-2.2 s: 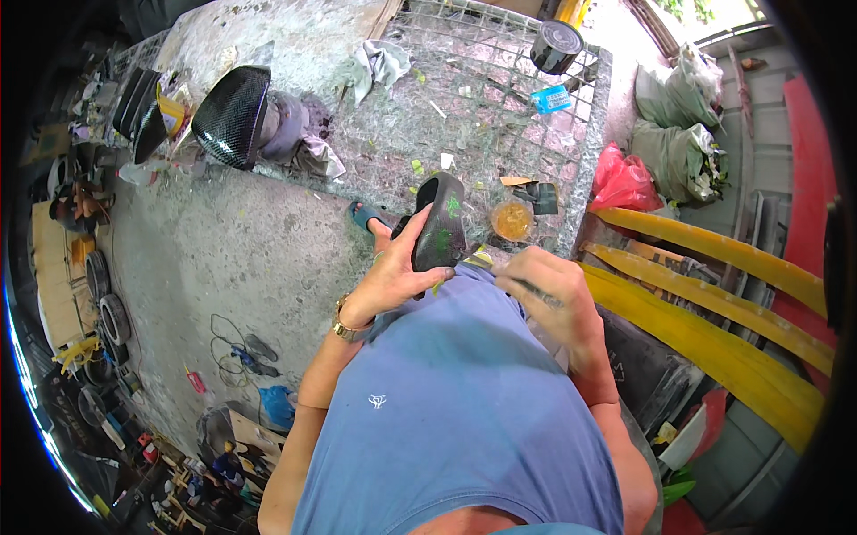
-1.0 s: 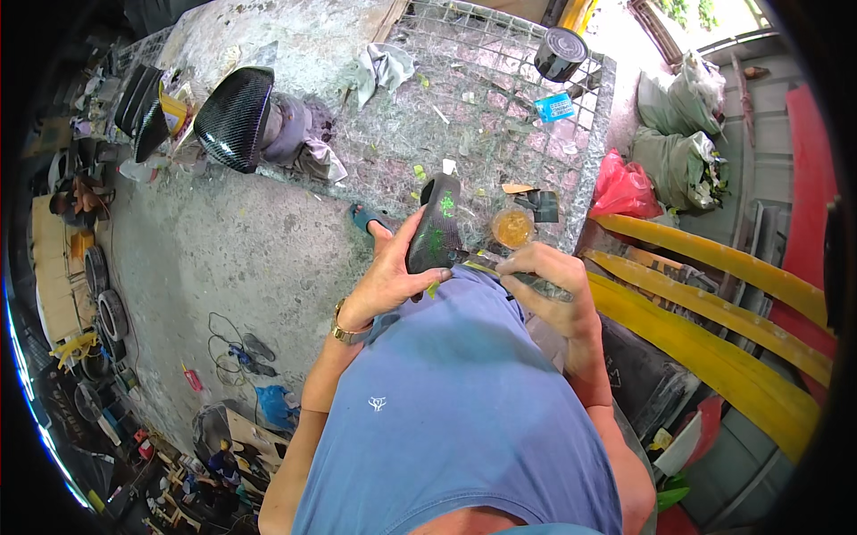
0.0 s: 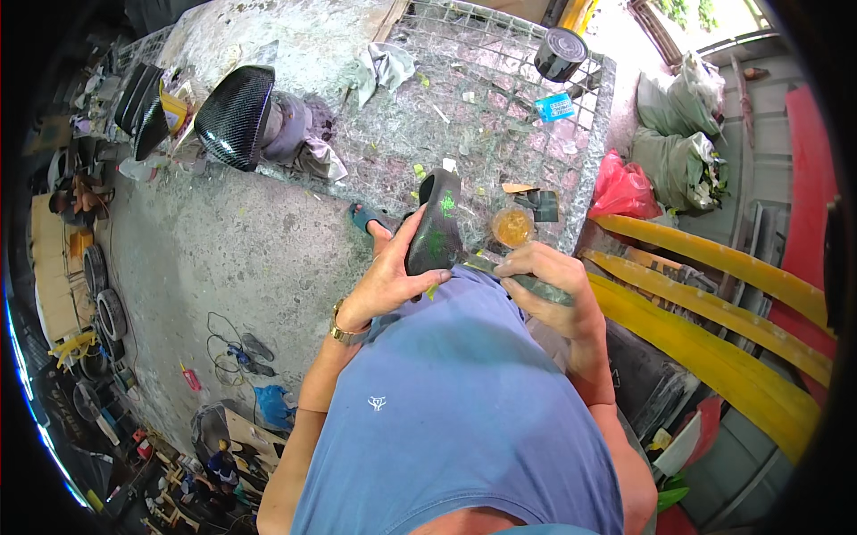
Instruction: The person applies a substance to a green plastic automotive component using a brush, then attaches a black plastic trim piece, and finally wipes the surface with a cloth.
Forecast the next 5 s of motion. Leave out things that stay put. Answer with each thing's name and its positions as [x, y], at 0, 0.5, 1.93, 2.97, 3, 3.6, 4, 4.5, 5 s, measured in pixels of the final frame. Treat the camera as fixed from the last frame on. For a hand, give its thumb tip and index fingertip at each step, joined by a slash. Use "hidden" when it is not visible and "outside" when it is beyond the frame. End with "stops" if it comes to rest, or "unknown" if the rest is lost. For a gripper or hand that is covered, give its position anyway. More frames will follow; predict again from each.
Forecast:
black and green ring-shaped trim piece: [437, 223] [431, 226] [398, 232] [395, 224] [396, 224] [399, 239] [399, 236] [400, 241] [396, 243]
small dark-handled brush: [520, 278] [530, 276] [530, 228] stops
piece of yellow-green tape: [431, 290] [423, 291] [379, 287] [401, 280] [402, 280] [447, 282] [443, 239] [430, 258] [422, 278]
left hand: [448, 279]/[430, 208] [440, 278]/[427, 207] [403, 276]/[385, 212] [415, 262]/[388, 201] [415, 261]/[387, 201] [408, 256]/[393, 220] [399, 243]/[394, 241] [398, 252]/[396, 251] [402, 260]/[405, 269]
right hand: [511, 285]/[504, 270] [518, 282]/[514, 266] [528, 221]/[531, 221] [440, 273]/[431, 265] [433, 274]/[424, 268] [455, 275]/[455, 280] [456, 234]/[452, 238] [442, 251]/[438, 259] [431, 266]/[434, 279]

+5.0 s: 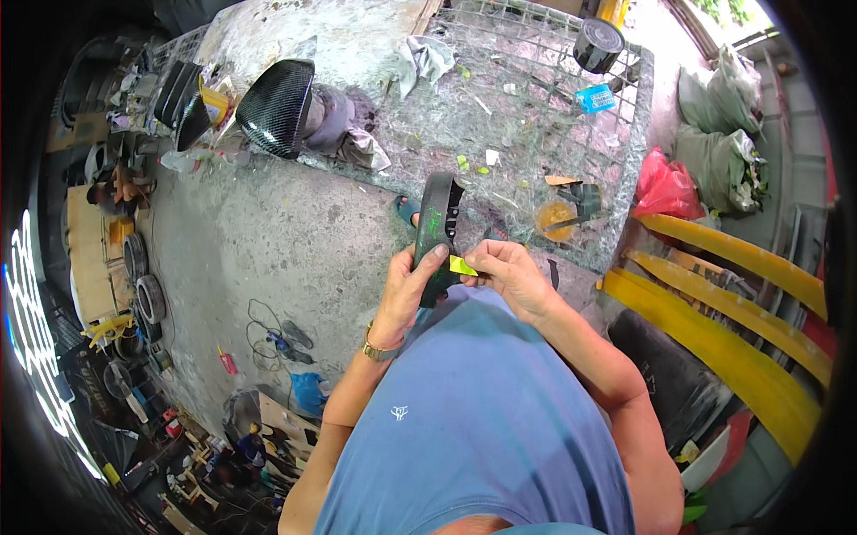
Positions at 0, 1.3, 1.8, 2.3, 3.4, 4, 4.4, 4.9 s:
black and green ring-shaped trim piece: [437, 230] [438, 226] [447, 225] [459, 226] [455, 227] [437, 194] [436, 228] [433, 237]
piece of yellow-green tape: [462, 266] [459, 269] [463, 267] [470, 260] [474, 248] [429, 154] [392, 180] [392, 191]
left hand: [442, 247]/[445, 257] [451, 250]/[449, 251] [448, 243]/[453, 252] [459, 229]/[463, 245] [460, 218]/[463, 234] [384, 180]/[410, 171] [382, 225]/[373, 184] [387, 233]/[382, 193]
right hand: [471, 255]/[473, 268] [468, 256]/[476, 271] [472, 250]/[472, 260] [474, 250]/[478, 255] [475, 241]/[479, 241] [437, 256]/[441, 228] [417, 293]/[439, 258] [411, 299]/[440, 271]

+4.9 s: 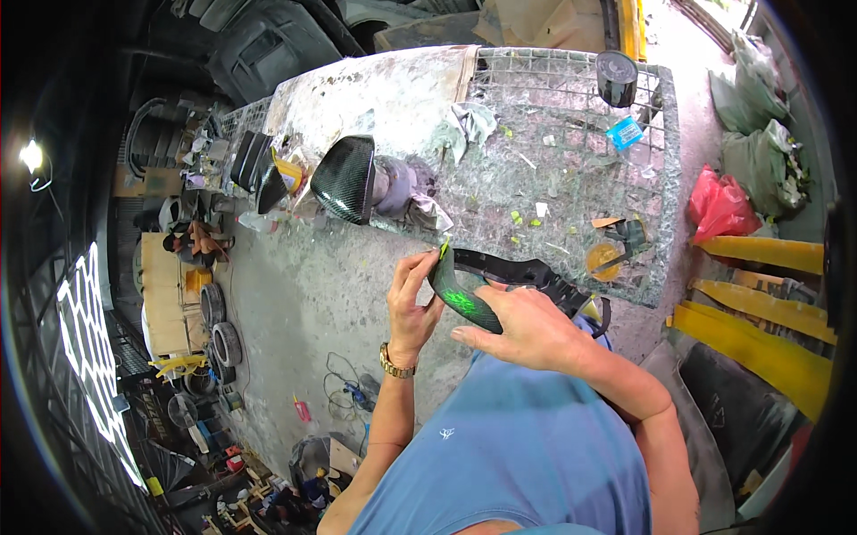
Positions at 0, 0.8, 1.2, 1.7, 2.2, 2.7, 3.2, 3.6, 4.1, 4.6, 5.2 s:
black and green ring-shaped trim piece: [482, 286] [483, 293] [484, 295] [493, 303] [501, 308] [504, 303] [507, 312] [500, 314] [488, 321] [479, 319] [468, 330]
piece of yellow-green tape: [445, 249] [447, 262] [450, 265] [462, 270] [477, 268] [487, 270] [491, 282] [480, 283] [467, 287] [449, 290] hidden
left hand: [445, 286]/[437, 252] [460, 302]/[448, 255] [462, 303]/[453, 259] [469, 307]/[444, 259] [478, 309]/[462, 270] [480, 309]/[465, 274] [483, 324]/[473, 280] [471, 314]/[455, 268] [456, 310]/[456, 282] [453, 312]/[440, 279] [427, 268]/[408, 238]
right hand: [461, 338]/[489, 315] [467, 346]/[495, 322] [467, 347]/[498, 326] [497, 359]/[509, 328] [515, 357]/[519, 325] [524, 358]/[524, 322] [537, 370]/[532, 330] [530, 368]/[526, 335] [507, 366]/[512, 336] [469, 354]/[491, 347] [527, 290]/[518, 269]

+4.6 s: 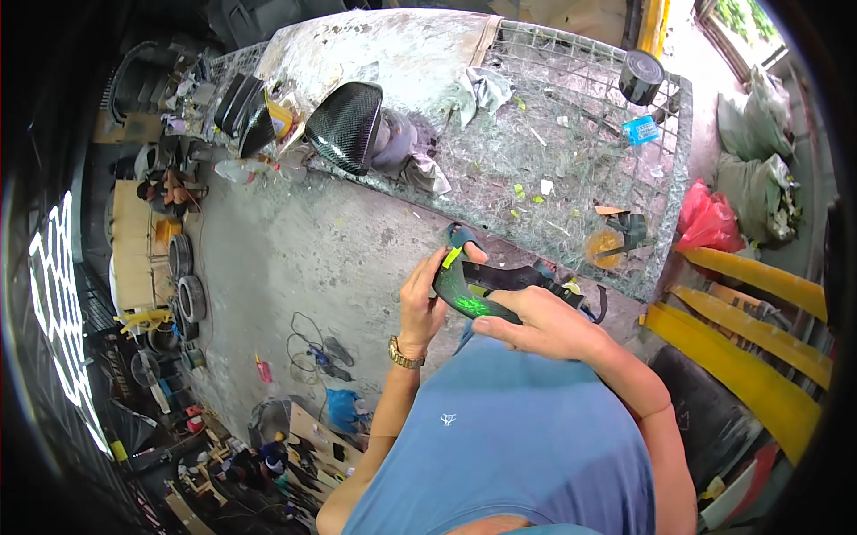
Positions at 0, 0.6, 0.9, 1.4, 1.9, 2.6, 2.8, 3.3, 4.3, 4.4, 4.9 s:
black and green ring-shaped trim piece: [482, 292] [464, 302] [448, 307] [456, 320] [439, 298] [338, 325] [319, 328] [288, 321] [258, 270] [253, 269] [240, 267]
piece of yellow-green tape: [453, 257] hidden hidden hidden [396, 261] [323, 317] [303, 319] [275, 314] [247, 268] [244, 268] [233, 260]
left hand: [448, 281]/[442, 244] [428, 230]/[408, 197] [432, 231]/[408, 196] [435, 242]/[406, 202] [399, 289]/[342, 244] [324, 341]/[296, 320] [310, 344]/[282, 325] [285, 335]/[262, 325] [256, 289]/[237, 272] [251, 287]/[229, 272] [235, 286]/[217, 267]
right hand: [477, 329]/[494, 323] [545, 266]/[533, 244] [534, 277]/[523, 257] [537, 284]/[524, 268] [505, 343]/[490, 283] [379, 321]/[362, 303] [354, 325]/[339, 307] [313, 319]/[304, 301] [277, 264]/[269, 250] [275, 263]/[267, 248] [259, 268]/[254, 252]

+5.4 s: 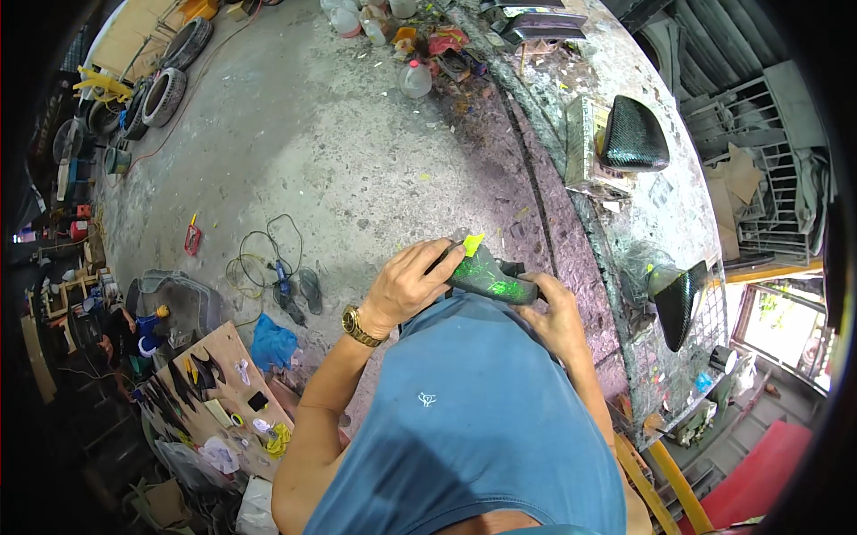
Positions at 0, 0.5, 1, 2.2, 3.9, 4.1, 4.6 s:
black and green ring-shaped trim piece: [490, 277] [497, 278] [495, 248] [457, 240] [436, 213] [428, 200] [423, 189]
piece of yellow-green tape: [473, 245] [478, 250] [511, 210] hidden hidden hidden hidden
left hand: [444, 281]/[463, 248] [457, 289]/[471, 231] [389, 247]/[386, 237] [410, 242]/[413, 226] [392, 223]/[383, 203] [376, 217]/[365, 196] [366, 215]/[353, 197]
right hand: [520, 307]/[526, 277] [531, 309]/[536, 280] [530, 293]/[540, 275] [499, 270]/[492, 257] [511, 244]/[526, 230] [440, 280]/[445, 251] [432, 292]/[432, 256]

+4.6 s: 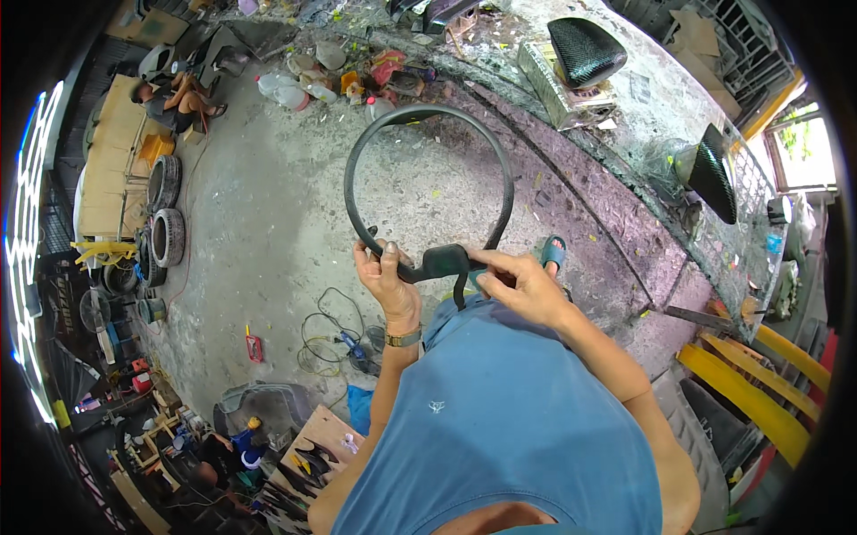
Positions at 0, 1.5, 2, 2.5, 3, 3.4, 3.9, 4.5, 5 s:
black and green ring-shaped trim piece: [428, 195] [560, 309] [572, 299] [569, 301] [582, 301] [599, 312] [679, 372] [741, 356] [761, 332]
piece of yellow-green tape: hidden [570, 340] [624, 363] [627, 369] [640, 363] [605, 358] [684, 408] [751, 387] [774, 363]
left hand: [392, 243]/[373, 234] [513, 255]/[523, 257] [507, 243]/[514, 246] [503, 246]/[509, 248] [518, 246]/[525, 241] [575, 266]/[577, 269] [675, 336]/[673, 337] [736, 321]/[733, 323] [753, 299]/[750, 299]
right hand: [483, 281]/[467, 249] [566, 246]/[555, 220] [566, 257]/[553, 267] [545, 261]/[542, 264] [558, 266]/[554, 264] [601, 286]/[595, 291] [670, 357]/[660, 357] [709, 383]/[705, 381] [735, 365]/[731, 364]

